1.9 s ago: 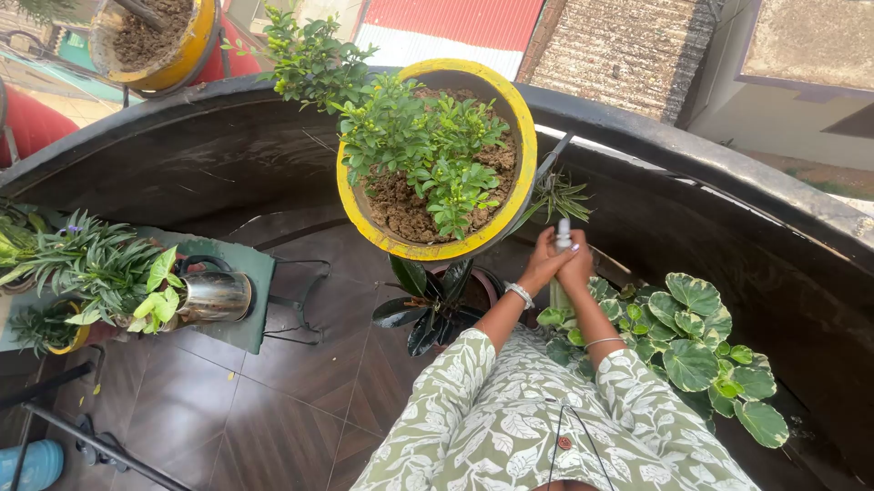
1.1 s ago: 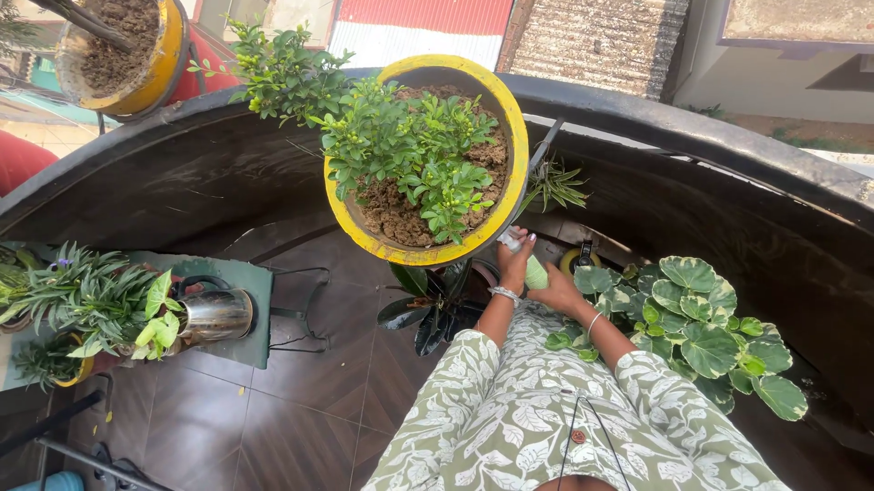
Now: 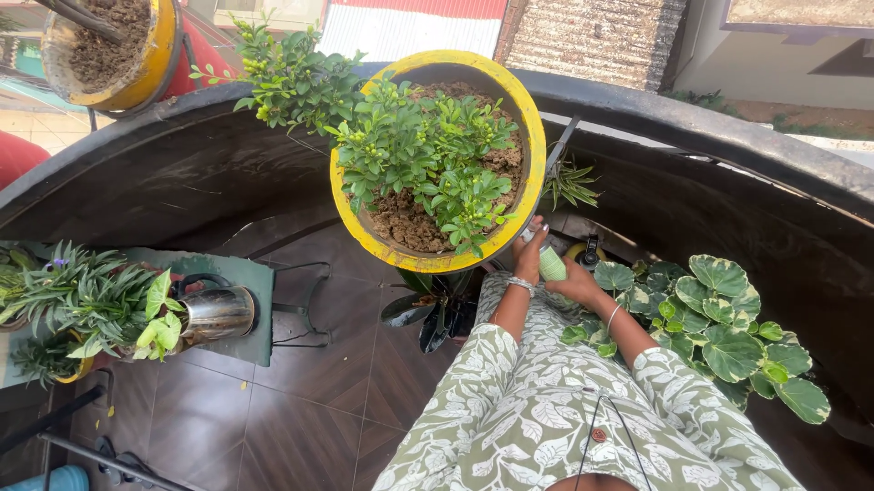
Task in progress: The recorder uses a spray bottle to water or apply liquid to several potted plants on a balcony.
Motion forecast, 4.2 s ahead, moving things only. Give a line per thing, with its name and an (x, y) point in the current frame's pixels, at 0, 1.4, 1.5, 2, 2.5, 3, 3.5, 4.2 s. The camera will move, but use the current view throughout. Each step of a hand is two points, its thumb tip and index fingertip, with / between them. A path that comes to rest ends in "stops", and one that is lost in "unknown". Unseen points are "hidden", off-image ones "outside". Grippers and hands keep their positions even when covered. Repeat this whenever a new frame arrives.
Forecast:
green spray bottle with white nozzle: (546, 255) (550, 242) (550, 242) (538, 249) (536, 229) (524, 226) (526, 232) (538, 238)
left hand: (544, 226)/(537, 216) (549, 213)/(543, 217) (550, 212)/(543, 213) (538, 219)/(531, 219) (545, 208)/(537, 198) (526, 200)/(522, 193) (530, 205)/(528, 198) (552, 214)/(545, 190)
right hand: (547, 287)/(559, 261) (542, 268)/(549, 250) (543, 269)/(548, 251) (527, 270)/(533, 251) (521, 252)/(530, 232) (512, 247)/(527, 231) (512, 255)/(525, 242) (521, 261)/(530, 247)

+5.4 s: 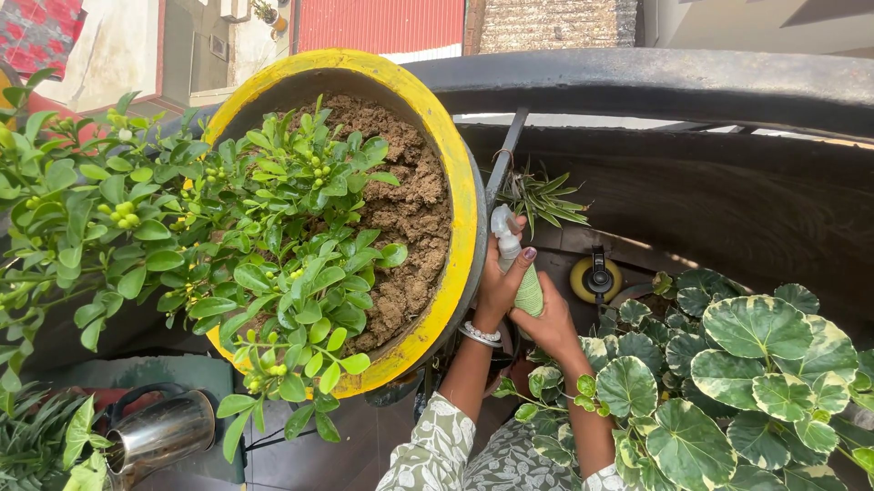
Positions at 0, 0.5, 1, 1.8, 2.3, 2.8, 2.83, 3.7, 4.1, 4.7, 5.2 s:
green spray bottle with white nozzle: (523, 278) (522, 279) (521, 280) (518, 282) (518, 276) (517, 272) (519, 273) (533, 282) (532, 278) (565, 398) outside
left hand: (532, 249)/(519, 220) (528, 253)/(516, 220) (523, 256)/(508, 222) (527, 249)/(521, 240) (528, 252)/(510, 214) (515, 244)/(503, 218) (519, 245)/(502, 217) (560, 270)/(531, 245) (559, 267)/(533, 230) (547, 419)/(561, 339) outside
right hand: (511, 309)/(523, 288) (512, 312)/(520, 286) (512, 315)/(517, 285) (507, 313)/(521, 287) (509, 310)/(516, 285) (513, 307)/(517, 279) (514, 307)/(517, 280) (520, 314)/(526, 285) (519, 314)/(521, 283) (541, 416)/(574, 349) outside

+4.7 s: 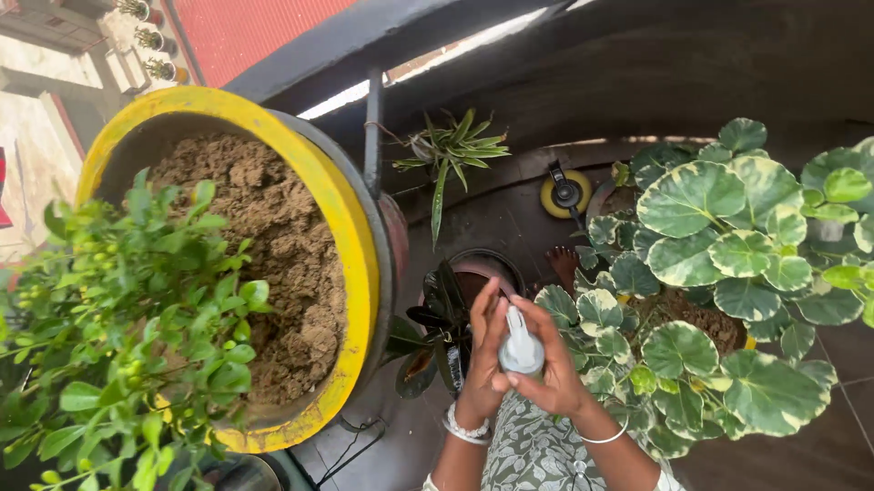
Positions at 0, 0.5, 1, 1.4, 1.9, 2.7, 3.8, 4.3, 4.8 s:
green spray bottle with white nozzle: (522, 353) outside (597, 470) (587, 471) outside outside outside outside outside
left hand: (502, 382)/(503, 298) outside/(644, 471) outside/(598, 461) outside/(579, 473) outside outside outside outside outside
right hand: (509, 376)/(521, 302) outside (592, 456)/(617, 443) (587, 463)/(604, 431) (620, 477)/(635, 456) (632, 477)/(644, 468) outside/(659, 484) outside/(680, 488) outside

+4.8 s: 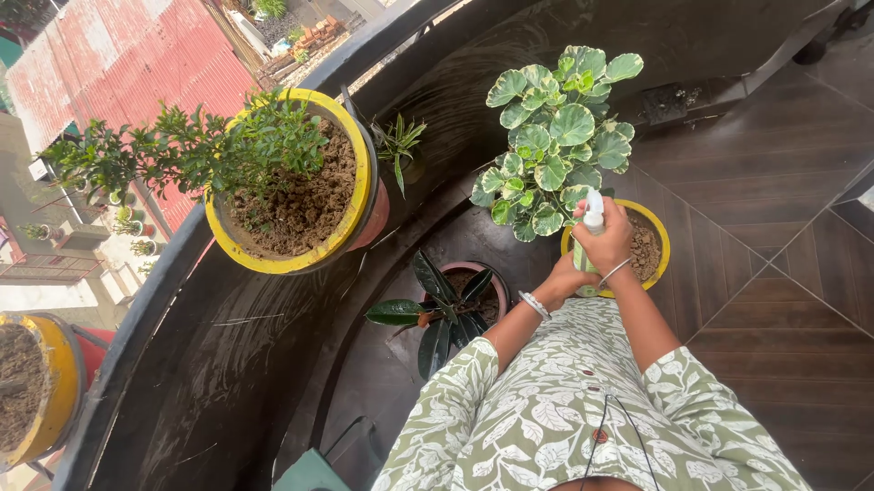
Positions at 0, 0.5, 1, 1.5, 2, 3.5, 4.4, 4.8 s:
green spray bottle with white nozzle: (586, 248) (569, 245) (565, 242) (573, 239) (575, 231) (616, 199) stops
left hand: (600, 283)/(601, 262) (584, 280)/(588, 258) (578, 279)/(585, 260) (584, 280)/(592, 258) (585, 270)/(592, 247) (632, 233)/(632, 220) (636, 228)/(636, 211) (638, 230)/(638, 212)
right hand: (577, 225)/(581, 203) (545, 220)/(557, 198) (540, 215)/(565, 192) (555, 213)/(576, 196) (558, 202)/(578, 184) (603, 155)/(616, 150) (599, 157)/(614, 155) (595, 162)/(610, 152)

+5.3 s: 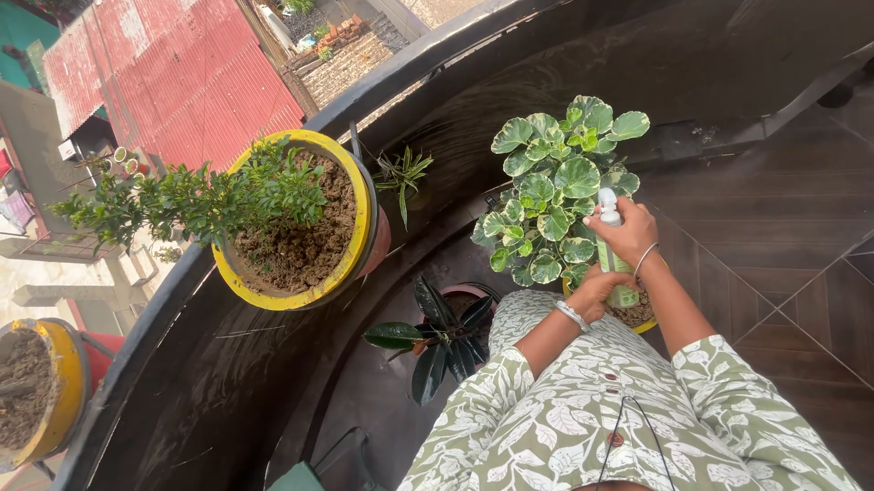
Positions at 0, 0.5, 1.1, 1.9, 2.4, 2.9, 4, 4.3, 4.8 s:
green spray bottle with white nozzle: (613, 252) (595, 245) (497, 281) (480, 298) (473, 301) (489, 314) (498, 304) (492, 301) (491, 301)
left hand: (636, 284)/(635, 263) (604, 280)/(592, 245) (482, 250)/(469, 232) (469, 258)/(474, 261) (461, 257)/(470, 263) (481, 268)/(488, 274) (495, 266)/(495, 259) (487, 261)/(486, 253) (488, 258)/(490, 255)
right hand: (587, 219)/(602, 210) (601, 237)/(608, 204) (506, 317)/(509, 268) (475, 332)/(490, 289) (465, 334)/(485, 292) (478, 344)/(499, 306) (488, 337)/(508, 298) (483, 335)/(501, 294) (481, 335)/(501, 295)

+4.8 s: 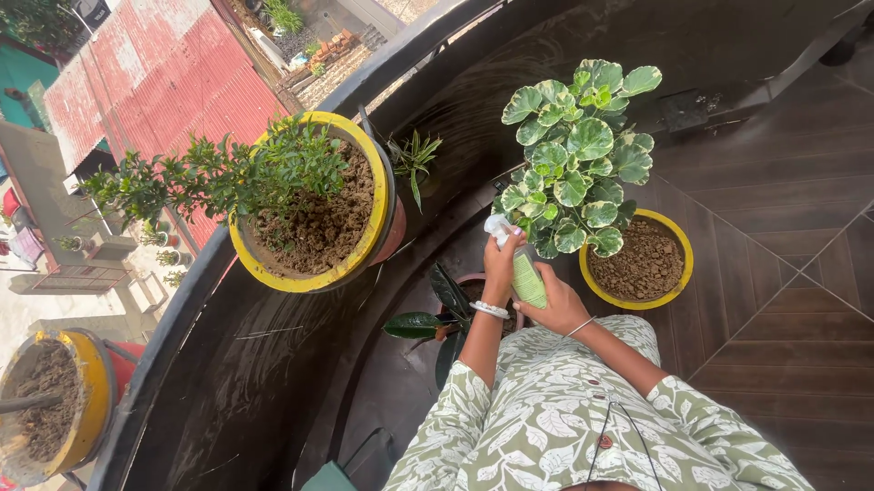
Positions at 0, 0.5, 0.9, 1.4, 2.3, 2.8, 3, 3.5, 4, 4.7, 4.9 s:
green spray bottle with white nozzle: (523, 273) (525, 286) (527, 290) (529, 289) (536, 277) (541, 278) (549, 270) (643, 267) (648, 238) (627, 242) (635, 245)
left hand: (516, 230)/(517, 228) (509, 242)/(515, 247) (512, 249)/(517, 254) (517, 249)/(524, 258) (529, 247)/(524, 224) (536, 243)/(530, 230) (555, 238)/(545, 237) (646, 256)/(626, 213) (681, 253)/(654, 233) (656, 247)/(624, 242) (667, 248)/(631, 242)
right hand: (516, 306)/(533, 265) (520, 319)/(534, 273) (523, 324)/(536, 279) (525, 323)/(540, 276) (528, 313)/(544, 272) (531, 310)/(544, 269) (541, 303)/(555, 253) (623, 246)/(632, 207) (627, 229)/(625, 217) (598, 223)/(607, 207) (601, 225)/(614, 205)

